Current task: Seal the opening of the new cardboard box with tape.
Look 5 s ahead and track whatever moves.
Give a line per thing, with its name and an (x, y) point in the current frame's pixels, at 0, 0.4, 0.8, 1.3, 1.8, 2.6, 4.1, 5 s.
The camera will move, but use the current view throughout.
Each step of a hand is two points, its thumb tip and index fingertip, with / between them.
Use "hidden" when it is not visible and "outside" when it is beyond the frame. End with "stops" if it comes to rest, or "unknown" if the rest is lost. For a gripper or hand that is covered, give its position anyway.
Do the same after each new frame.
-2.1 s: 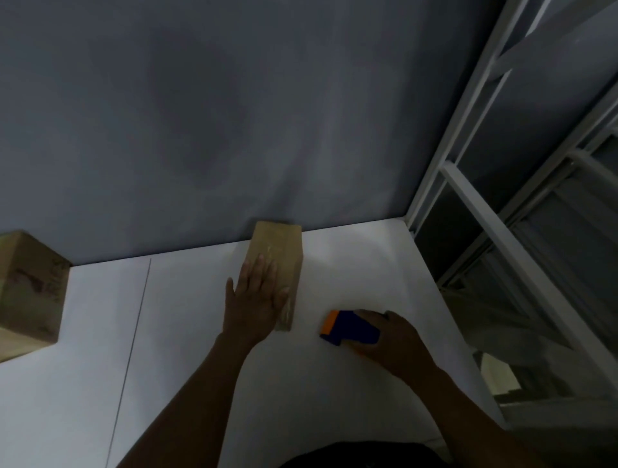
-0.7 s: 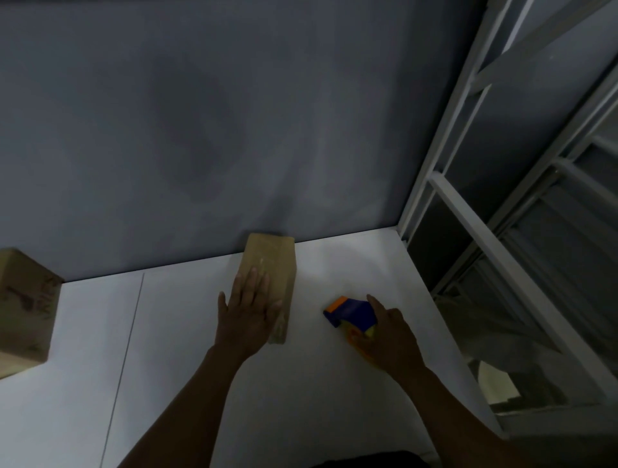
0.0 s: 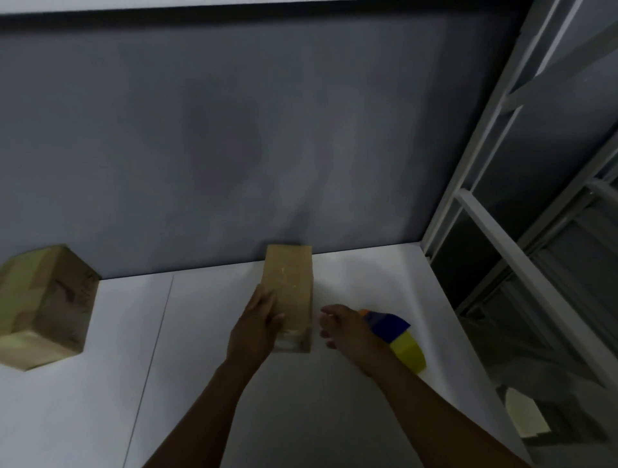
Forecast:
plain narrow brown cardboard box: (287, 296) (286, 299) (287, 298) (287, 297) (290, 296) (295, 299) (296, 303) (292, 310)
left hand: (285, 310)/(273, 291) (282, 315)/(274, 292) (282, 314)/(275, 290) (282, 317)/(274, 293) (282, 321)/(266, 295) (282, 339)/(270, 312) (278, 318)/(267, 294) (295, 330)/(280, 301)
right hand: (319, 314)/(318, 316) (311, 326)/(302, 332) (315, 329)/(312, 330) (311, 320)/(300, 341) (325, 313)/(319, 310) (319, 333)/(313, 315) (304, 352)/(303, 341) (304, 315)/(300, 305)

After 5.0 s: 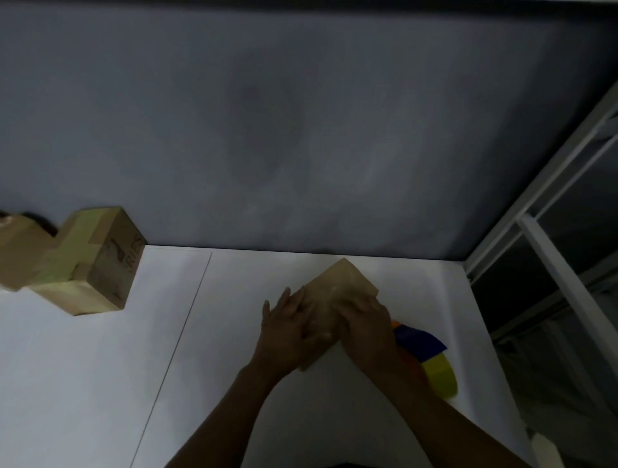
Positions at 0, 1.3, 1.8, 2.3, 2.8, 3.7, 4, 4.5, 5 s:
plain narrow brown cardboard box: (327, 309) (318, 297) (321, 299) (324, 294) (324, 294) (324, 294) (324, 294) (324, 294) (322, 283)
blue and orange tape dispenser with tape roll: (425, 355) (416, 351) (425, 359) (426, 331) (412, 329) (405, 325) (412, 317) (425, 301) (418, 297)
left hand: (329, 329)/(314, 297) (337, 318)/(317, 288) (343, 320)/(330, 292) (337, 281)/(337, 291) (341, 284)/(351, 305) (333, 292)/(341, 290) (334, 284)/(337, 287) (316, 299)/(315, 296) (318, 297)/(310, 280)
right hand: (338, 316)/(334, 305) (399, 340)/(433, 310) (413, 365)/(428, 342) (422, 351)/(432, 308) (412, 351)/(417, 296) (401, 347)/(414, 307) (412, 345)/(421, 301) (422, 327)/(428, 287) (421, 321)/(424, 283)

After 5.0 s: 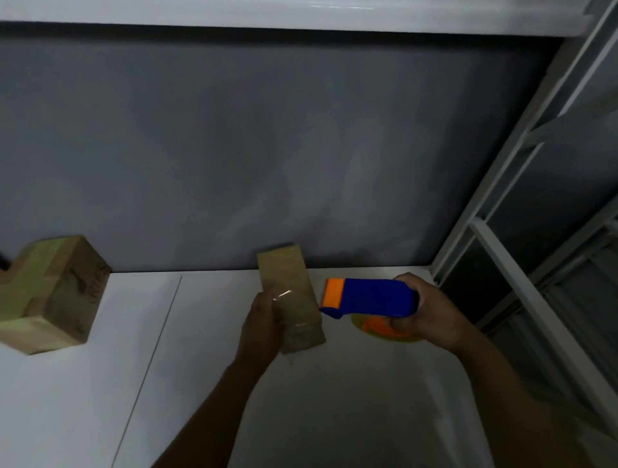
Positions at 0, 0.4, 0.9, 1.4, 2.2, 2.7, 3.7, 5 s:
blue and orange tape dispenser with tape roll: (375, 304) (354, 298) (365, 300) (364, 305) (357, 312) (357, 323) (370, 323) (369, 326)
left hand: (287, 312)/(279, 296) (261, 308)/(265, 313) (269, 315)/(275, 317) (274, 317)/(279, 325) (269, 313)/(278, 317) (297, 311)/(294, 285) (306, 303)/(300, 294) (308, 308)/(301, 286)
right hand: (383, 327)/(384, 290) (364, 319)/(362, 283) (379, 316)/(372, 287) (372, 322)/(370, 293) (371, 324)/(362, 300) (376, 347)/(364, 308) (377, 349)/(372, 297) (384, 345)/(368, 301)

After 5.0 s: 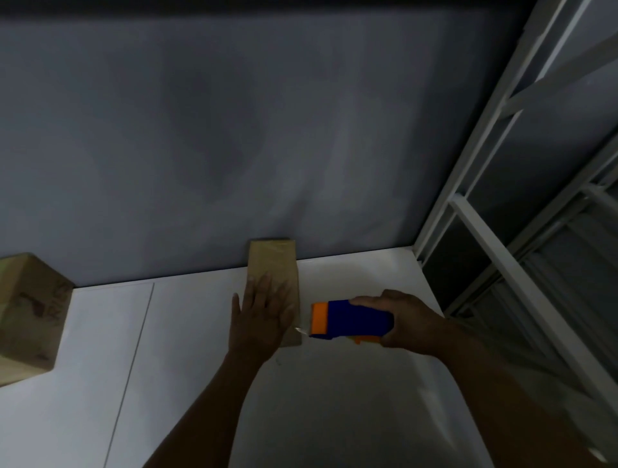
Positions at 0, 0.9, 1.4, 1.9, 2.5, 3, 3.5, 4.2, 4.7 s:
blue and orange tape dispenser with tape roll: (354, 321) (344, 328) (332, 319) (329, 324) (335, 330) (343, 335) (328, 331) (330, 321) (410, 346)
right hand: (371, 338)/(351, 295) (351, 341)/(339, 299) (342, 327)/(319, 296) (343, 333)/(324, 296) (343, 342)/(329, 303) (360, 351)/(329, 309) (342, 345)/(318, 306) (343, 335)/(318, 303) (356, 326)/(357, 312)

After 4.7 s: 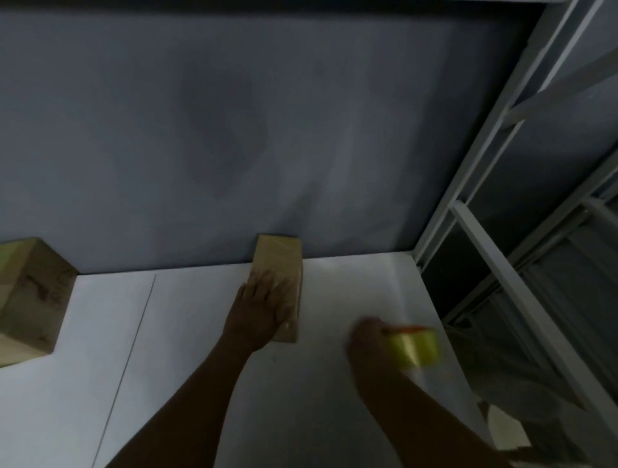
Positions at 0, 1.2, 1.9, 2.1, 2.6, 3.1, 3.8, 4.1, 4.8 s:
plain narrow brown cardboard box: (275, 287) (267, 304) (266, 305) (266, 306) (267, 306) (269, 308) (265, 309) (265, 308) (266, 302)
blue and orange tape dispenser with tape roll: (404, 345) (344, 347) (346, 336) stops
left hand: (286, 307)/(283, 289) (277, 312)/(268, 300) (270, 313)/(269, 302) (271, 318)/(270, 306) (275, 326)/(272, 310) (259, 308)/(241, 283) (245, 346)/(238, 347) (247, 346)/(237, 341) (253, 352)/(250, 336)
right hand: (352, 324)/(354, 311) (350, 351)/(358, 343) (293, 337)/(294, 345) (297, 339)/(298, 342) (296, 342)/(294, 347) (313, 330)/(313, 329) (289, 334)/(296, 312) (287, 336)/(295, 314) (292, 327)/(286, 298)

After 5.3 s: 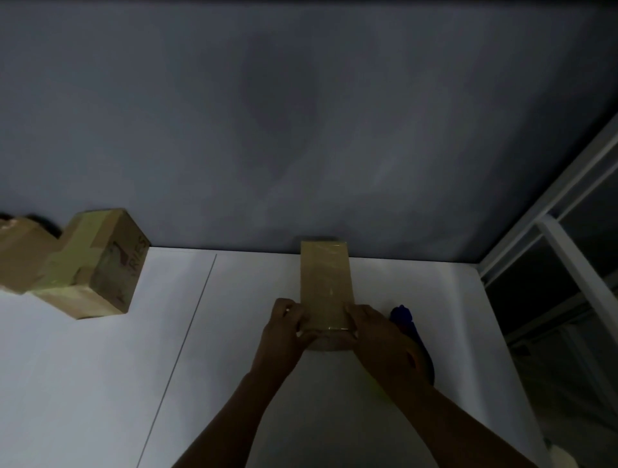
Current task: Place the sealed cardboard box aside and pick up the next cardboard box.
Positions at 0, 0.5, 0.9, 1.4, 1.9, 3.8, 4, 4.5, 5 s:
plain narrow brown cardboard box: (326, 293) (326, 293) (327, 293) (311, 304) (307, 318) outside outside outside outside
left hand: (316, 331)/(307, 317) (302, 322)/(309, 305) (296, 303)/(303, 291) (307, 301)/(302, 307) (282, 296)/(256, 294) outside outside outside outside
right hand: (341, 322)/(346, 291) (343, 329)/(350, 344) (349, 323)/(350, 301) (359, 315)/(345, 305) (335, 323)/(360, 306) outside outside/(8, 281) outside (16, 296)/(38, 278)

